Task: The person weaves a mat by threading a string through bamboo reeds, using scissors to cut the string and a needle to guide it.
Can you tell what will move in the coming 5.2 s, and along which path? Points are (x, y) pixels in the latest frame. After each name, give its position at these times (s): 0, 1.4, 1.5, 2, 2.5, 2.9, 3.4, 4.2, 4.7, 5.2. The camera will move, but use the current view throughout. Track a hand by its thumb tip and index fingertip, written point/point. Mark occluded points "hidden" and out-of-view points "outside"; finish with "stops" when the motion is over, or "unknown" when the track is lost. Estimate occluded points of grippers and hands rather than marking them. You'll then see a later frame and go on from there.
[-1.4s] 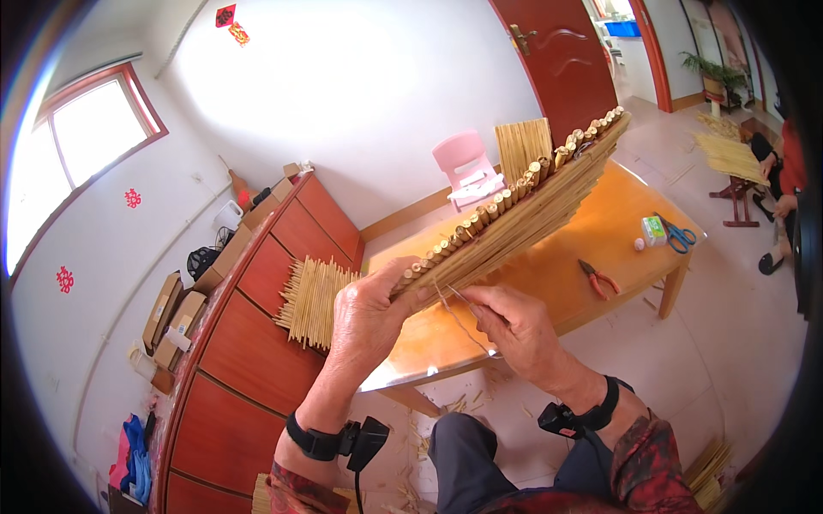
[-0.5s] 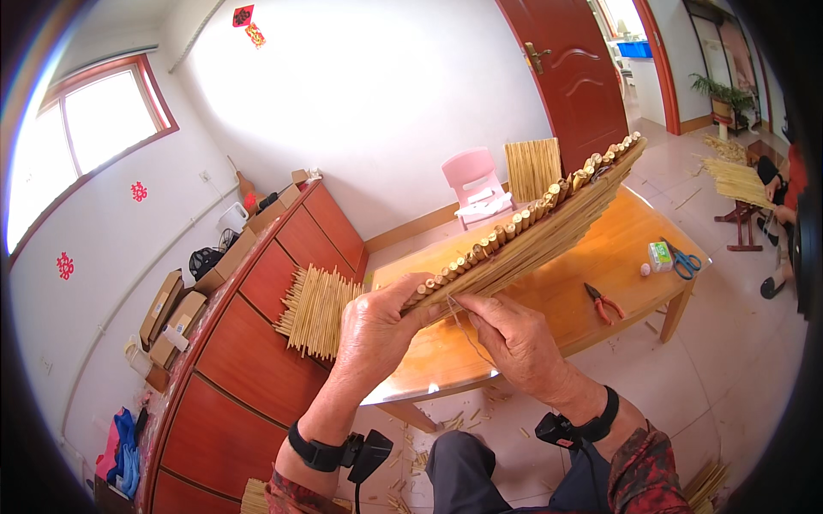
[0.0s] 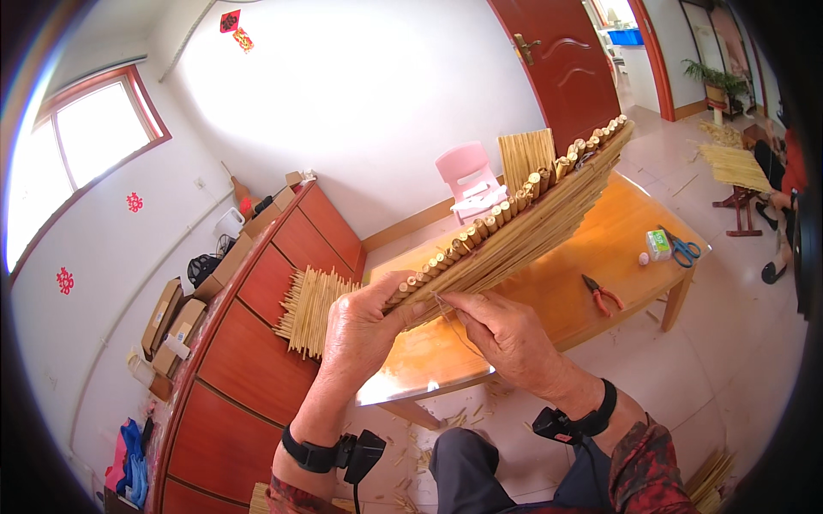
bamboo reed mat: (521, 229) (517, 227) (519, 227) (543, 232) (522, 310) (528, 324) stops
needle with white string: (441, 303) (447, 294) (448, 294) (475, 308) (516, 393) hidden hidden hidden hidden hidden
left hand: (425, 307)/(414, 279) (428, 298)/(421, 270) (432, 298)/(425, 271) (457, 312)/(447, 286) (481, 392)/(486, 375) (485, 412)/(493, 401) (489, 423)/(494, 407) (488, 428)/(493, 412) (481, 424)/(491, 414) (499, 425)/(503, 407)
right hand: (469, 318)/(451, 294) (475, 313)/(456, 285) (477, 312)/(458, 284) (496, 320)/(485, 299) (528, 406)/(520, 395) (535, 418)/(527, 407) (531, 430)/(523, 419) (531, 435)/(518, 426) (529, 438)/(515, 425) (527, 422)/(526, 426)

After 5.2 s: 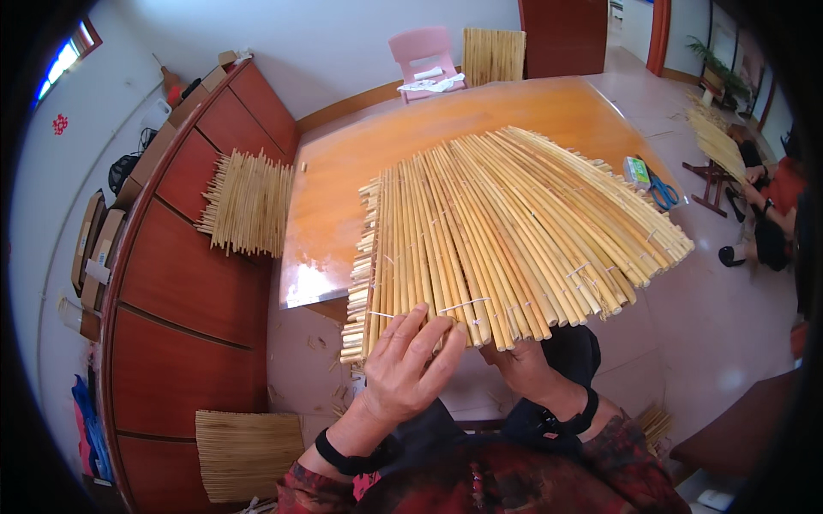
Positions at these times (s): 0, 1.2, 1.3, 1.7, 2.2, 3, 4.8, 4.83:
bamboo reed mat: (489, 225) (485, 225) (483, 230) (475, 230) (468, 223) (454, 235) (445, 239) (445, 239)
red-handled pliers: (566, 206) (566, 206) (566, 206) (566, 206) (566, 206) (566, 206) (591, 198) (592, 198)
left hand: (449, 348)/(458, 327) (449, 349)/(456, 329) (449, 348)/(455, 329) (438, 347)/(443, 330) (434, 340)/(438, 320) (420, 351)/(426, 336) (411, 384)/(409, 368) (411, 384)/(409, 368)
right hand: (478, 342)/(477, 346) (474, 338)/(471, 336) (471, 340)/(473, 341) (466, 346)/(466, 341) (470, 314)/(448, 323) (498, 368)/(490, 358) (592, 215)/(598, 198) (592, 214)/(599, 199)

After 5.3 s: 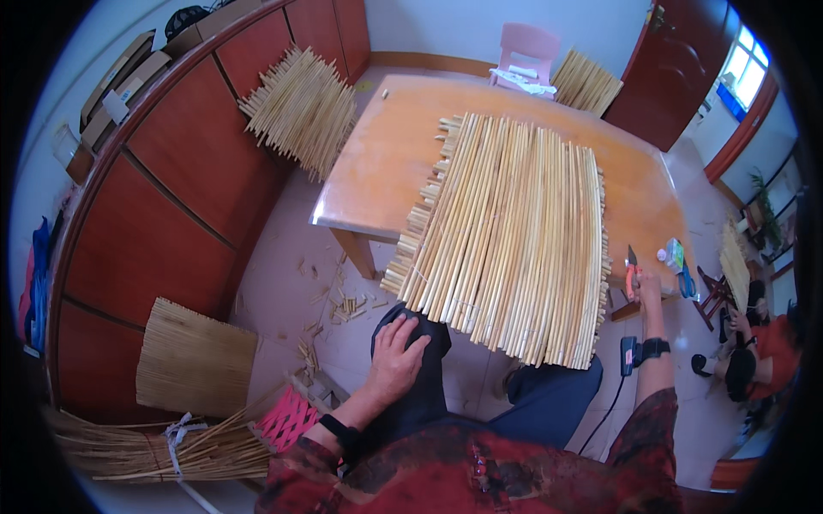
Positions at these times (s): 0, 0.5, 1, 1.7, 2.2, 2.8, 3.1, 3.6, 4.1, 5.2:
red-handled pliers: (631, 270) (541, 364) (491, 396) (489, 368) (489, 355) (493, 364) (491, 355) (491, 351) (489, 344) (494, 335)
left hand: (421, 357)/(428, 343) (503, 394)/(512, 379) (488, 396)/(491, 395) (493, 378)/(500, 381) (498, 370)/(504, 375) (497, 381)/(502, 384) (496, 370)/(503, 373) (496, 367)/(504, 369) (496, 359)/(507, 361) (469, 318)/(477, 327)
right hand: (639, 277)/(636, 282) (550, 370)/(543, 367) (499, 387)/(501, 383) (503, 374)/(509, 368) (507, 365)/(514, 359) (503, 376)/(514, 369) (505, 365)/(512, 356) (506, 361)/(514, 354) (494, 378)/(512, 340) (507, 352)/(514, 335)

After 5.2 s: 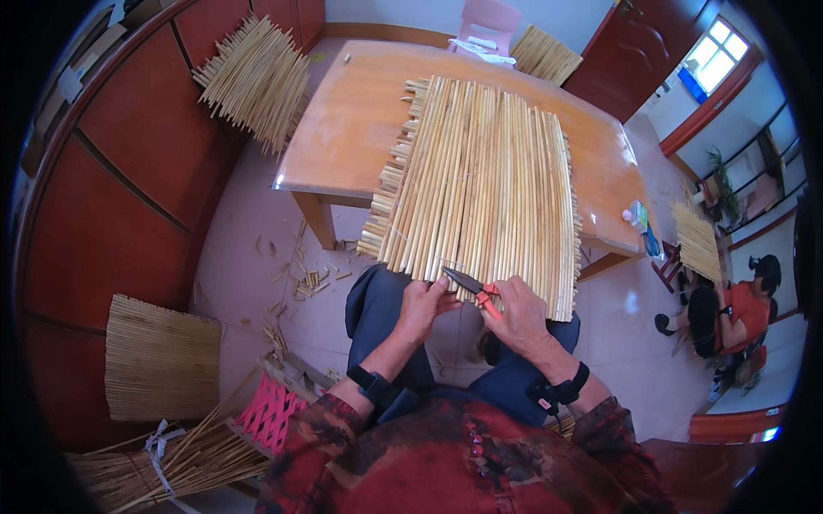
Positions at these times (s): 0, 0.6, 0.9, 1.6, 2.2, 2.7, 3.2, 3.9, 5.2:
red-handled pliers: (478, 290) (520, 270) (533, 282) (595, 222) (604, 216) stops
needle with white string: (445, 267) (492, 234) (497, 244) (450, 273) (479, 303) (497, 306) (566, 210) (555, 178) (474, 298)
left hand: (443, 278)/(451, 286) (443, 284)/(447, 287) (459, 273)/(454, 251) (446, 275)/(451, 281) (483, 316)/(488, 319) (468, 325)/(474, 315) (455, 284)/(455, 269) (453, 287)/(451, 271) (466, 290)/(462, 269)
right hand: (488, 309)/(494, 290) (520, 288)/(529, 278) (529, 301)/(533, 287) (591, 231)/(598, 229) (558, 248)/(555, 239) (543, 279)/(533, 283) (573, 217)/(565, 222) (567, 175)/(561, 184) (481, 303)/(484, 309)

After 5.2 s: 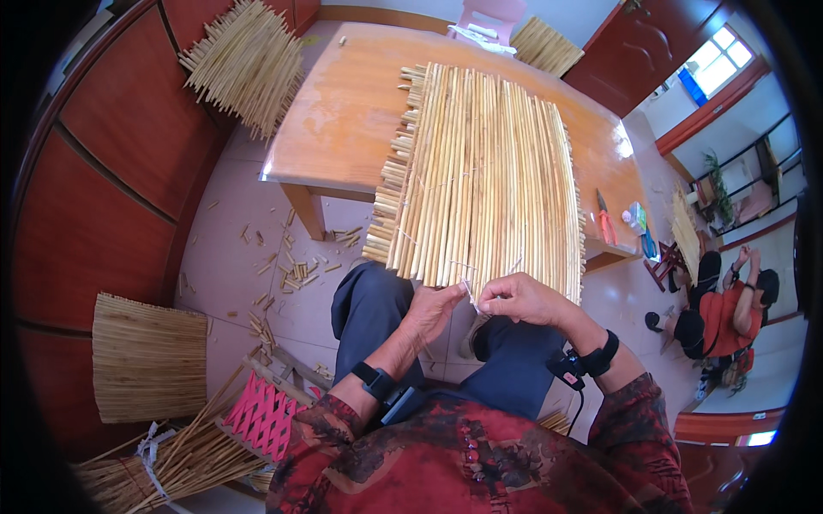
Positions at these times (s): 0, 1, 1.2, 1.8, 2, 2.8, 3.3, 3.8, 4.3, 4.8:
needle with white string: (473, 299) (462, 285) (470, 289) (474, 284) (473, 281) (594, 298) (623, 252) (600, 202) (507, 239) (463, 274)
left hand: (462, 288)/(458, 266) (460, 284)/(458, 266) (458, 285)/(456, 267) (456, 289)/(457, 272) (455, 285)/(454, 272) (453, 283)/(454, 271) (453, 282)/(457, 275) (456, 286)/(460, 279) (455, 289)/(461, 284) (455, 288)/(460, 288)
right hand: (480, 305)/(482, 310) (468, 296)/(472, 288) (476, 297)/(476, 300) (479, 280)/(474, 298) (474, 279)/(470, 295) (609, 302)/(605, 307) (634, 250)/(635, 253) (625, 192)/(627, 179) (502, 256)/(498, 231) (473, 284)/(472, 277)

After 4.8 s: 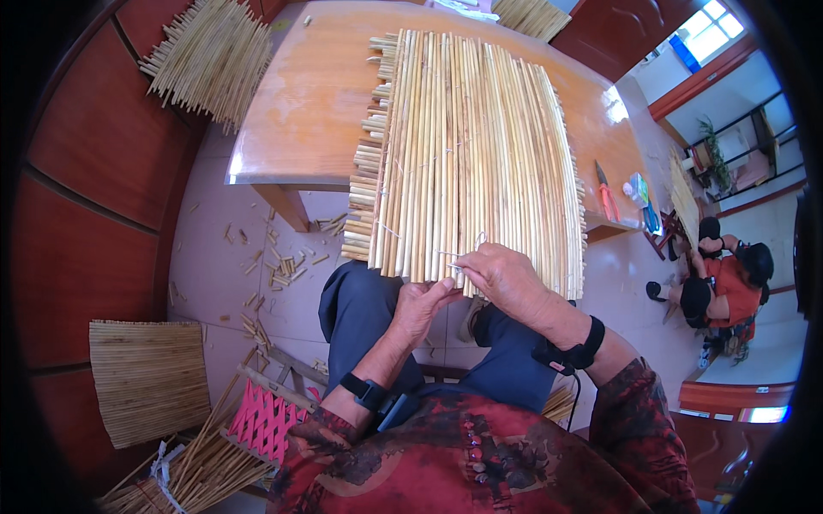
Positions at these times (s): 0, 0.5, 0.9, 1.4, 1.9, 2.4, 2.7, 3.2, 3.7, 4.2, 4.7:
bamboo reed mat: (465, 154) (464, 154) (464, 154) (463, 153) (464, 152) (465, 145) (462, 143) (466, 159) (468, 148) (646, 118) (528, 242)
needle with white string: (455, 266) (455, 268) (455, 268) (456, 268) (457, 267) (460, 262) (463, 259) (467, 252) (467, 252) hidden hidden
left hand: (447, 279)/(454, 276) (446, 282)/(453, 277) (446, 282)/(453, 277) (447, 283)/(453, 275) (446, 279)/(454, 279) (449, 281)/(456, 292) (451, 278)/(461, 282) (421, 268)/(422, 257) (406, 238)/(393, 216) (573, 293)/(607, 242) (503, 388)/(543, 360)
right hand: (466, 274)/(465, 267) (467, 272)/(463, 267) (465, 272)/(462, 267) (465, 272)/(461, 267) (465, 270)/(461, 266) (451, 286)/(453, 278) (457, 281)/(456, 271) (498, 222)/(490, 209) (503, 207)/(494, 193) (654, 160)/(602, 126) (548, 314)/(521, 284)

